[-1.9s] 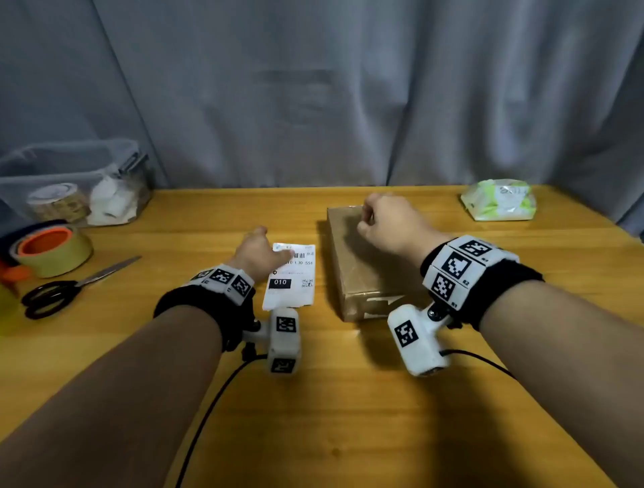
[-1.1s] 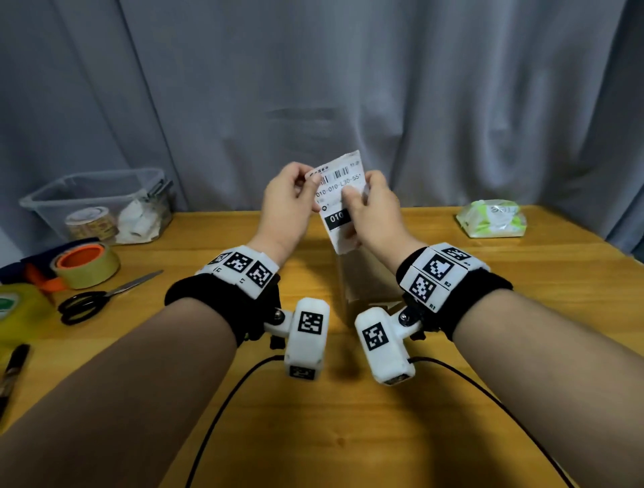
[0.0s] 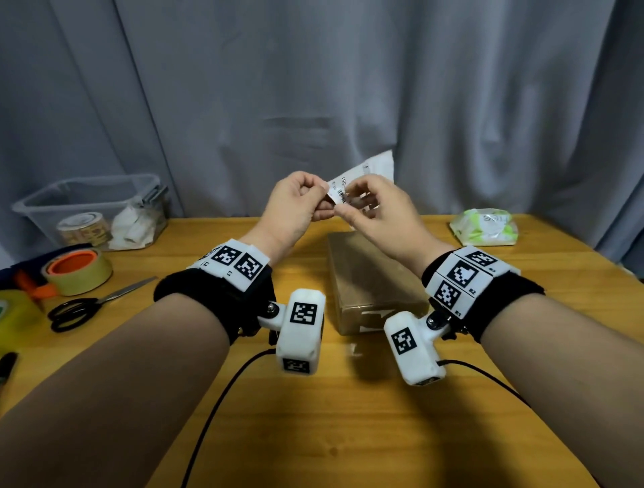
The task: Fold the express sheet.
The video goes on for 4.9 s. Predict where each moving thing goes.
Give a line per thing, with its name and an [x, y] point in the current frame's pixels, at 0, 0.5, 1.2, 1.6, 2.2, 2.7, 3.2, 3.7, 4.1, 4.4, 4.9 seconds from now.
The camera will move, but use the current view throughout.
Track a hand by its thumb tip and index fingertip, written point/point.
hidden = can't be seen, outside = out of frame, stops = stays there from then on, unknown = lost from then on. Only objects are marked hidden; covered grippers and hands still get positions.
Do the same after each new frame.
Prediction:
white printed express label: [362, 174] [377, 179] [349, 204] [343, 210] [343, 216] [344, 215] [341, 213] [342, 213] [339, 220] stops
left hand: [325, 183]/[327, 187] [344, 198]/[348, 203] [342, 205]/[341, 202] [340, 205]/[341, 200] [344, 209]/[344, 204] [343, 214]/[342, 210] stops
right hand: [336, 206]/[345, 191] [348, 206]/[346, 197] [344, 208]/[336, 205] [349, 208]/[340, 205] [348, 206]/[341, 210] [349, 209]/[341, 215] [346, 205]/[339, 213] [344, 208]/[339, 212] [348, 212]/[340, 214] stops

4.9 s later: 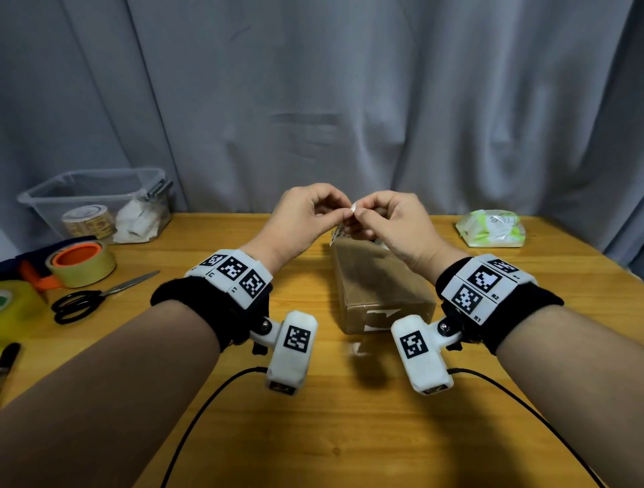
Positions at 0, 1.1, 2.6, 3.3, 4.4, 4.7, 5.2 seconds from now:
white printed express label: [346, 221] [359, 243] [376, 235] [362, 234] [345, 252] [347, 255] [352, 257]
left hand: [352, 211]/[352, 206] [354, 215]/[355, 212] [357, 247]/[357, 250] [349, 228]/[352, 230] [354, 227]/[353, 216] [357, 226]/[354, 220] [354, 223]/[354, 221]
right hand: [356, 209]/[350, 211] [361, 213]/[351, 218] [361, 203]/[364, 210] [361, 211]/[369, 191] [360, 221]/[352, 219] [359, 223]/[353, 222] [361, 220]/[355, 224]

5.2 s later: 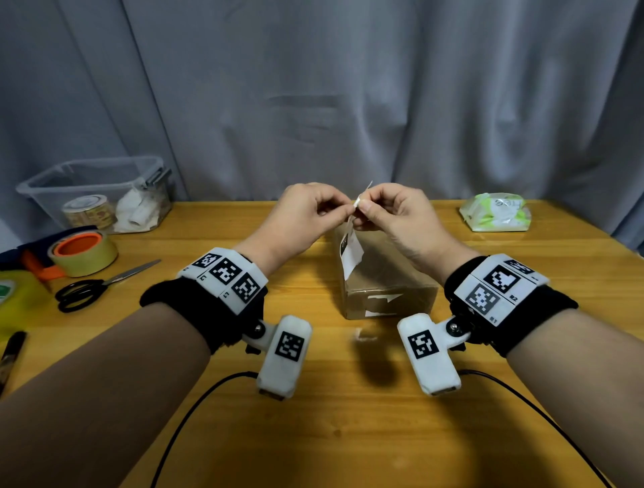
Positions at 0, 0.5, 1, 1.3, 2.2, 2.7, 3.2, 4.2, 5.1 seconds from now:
white printed express label: [351, 241] [355, 247] [355, 258] [349, 257] [348, 185] [353, 191] [378, 220] [356, 242] [358, 237]
left hand: [353, 207]/[353, 205] [349, 205]/[351, 211] [351, 207]/[353, 209] [346, 212]/[346, 209] [371, 229]/[369, 218] [369, 225]/[374, 215] [373, 229]/[363, 228] [376, 220]/[373, 216] [371, 220]/[367, 210]
right hand: [360, 203]/[354, 208] [353, 210]/[353, 207] [354, 207]/[352, 204] [347, 210]/[349, 202] [369, 224]/[366, 212] [369, 230]/[367, 205] [373, 227]/[384, 200] [372, 219]/[373, 224] [371, 213]/[371, 223]

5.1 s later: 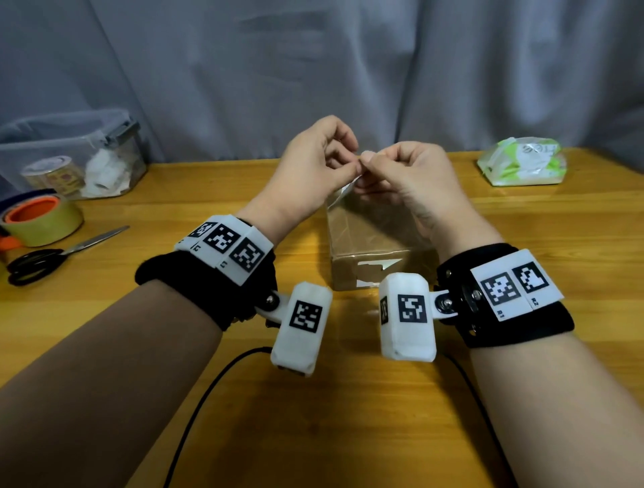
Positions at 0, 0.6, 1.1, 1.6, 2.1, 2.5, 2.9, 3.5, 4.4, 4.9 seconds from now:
white printed express label: [345, 188] [361, 183] [361, 172] [356, 163] [372, 148] [366, 155] [359, 163] [338, 130] [324, 160] [321, 137]
left hand: [362, 165]/[355, 150] [368, 164]/[368, 163] [358, 156]/[361, 162] [345, 139]/[349, 150] [361, 143]/[372, 166] [364, 165]/[365, 174] [353, 162]/[355, 169] [342, 141]/[349, 142] [320, 150]/[324, 172] [283, 119]/[327, 148]
right hand: [361, 155]/[362, 169] [367, 161]/[364, 166] [372, 158]/[369, 167] [361, 141]/[360, 164] [366, 152]/[376, 158] [366, 156]/[366, 165] [364, 151]/[363, 162] [346, 131]/[338, 134] [339, 146]/[338, 158] [329, 141]/[326, 149]

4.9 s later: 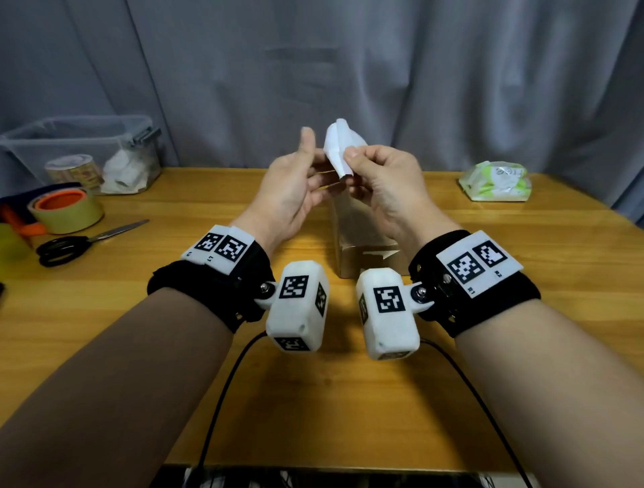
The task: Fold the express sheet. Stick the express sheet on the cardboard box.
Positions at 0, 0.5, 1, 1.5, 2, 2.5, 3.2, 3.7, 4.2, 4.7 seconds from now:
white printed express label: [340, 147] [339, 146] [345, 182] [343, 176] [337, 177] [333, 176] [317, 182] [276, 161] [257, 150] [327, 152]
white label backing paper: hidden hidden [361, 166] [373, 170] [381, 171] [389, 173] [388, 179] [392, 159] [264, 236] [290, 256]
left hand: [311, 131]/[344, 156] [346, 163]/[345, 180] [333, 173]/[331, 182] [325, 176]/[323, 183] [305, 180]/[307, 185] [290, 178]/[291, 181] [269, 187]/[275, 193] [255, 154]/[260, 157] [240, 144]/[241, 148] [309, 160]/[308, 158]
right hand: [346, 150]/[344, 156] [351, 146]/[349, 157] [366, 157]/[370, 162] [388, 160]/[391, 166] [403, 166]/[406, 167] [420, 168]/[427, 174] [435, 167]/[431, 177] [404, 152]/[402, 160] [277, 239]/[275, 237] [363, 137]/[362, 161]

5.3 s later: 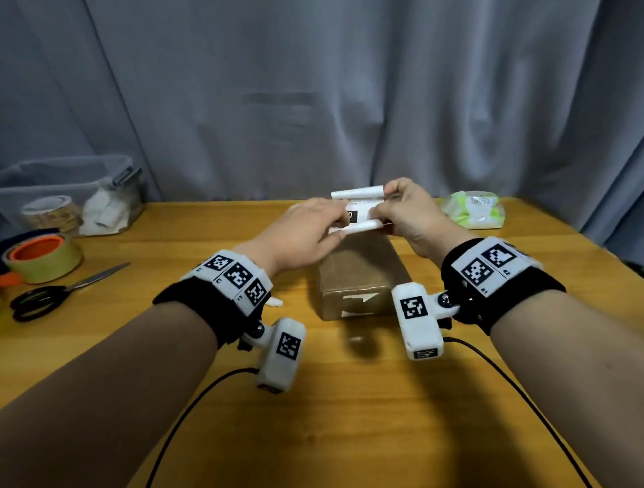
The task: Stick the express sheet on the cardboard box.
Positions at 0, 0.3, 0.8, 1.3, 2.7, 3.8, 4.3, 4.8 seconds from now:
white printed express label: [357, 209] [360, 210] [355, 229] [352, 240] [356, 242] [356, 244] stops
left hand: [346, 230]/[347, 220] [337, 201]/[353, 214] [341, 235]/[344, 209] [342, 243]/[344, 218] [343, 253]/[355, 245] [365, 269]/[363, 243] [351, 271]/[351, 246] [338, 265]/[339, 244]
right hand: [368, 215]/[381, 193] [370, 208]/[381, 201] [366, 237]/[363, 216] [365, 239]/[361, 233] [368, 227]/[362, 242] [375, 238]/[372, 256] [377, 268]/[394, 259] [373, 257]/[404, 240]

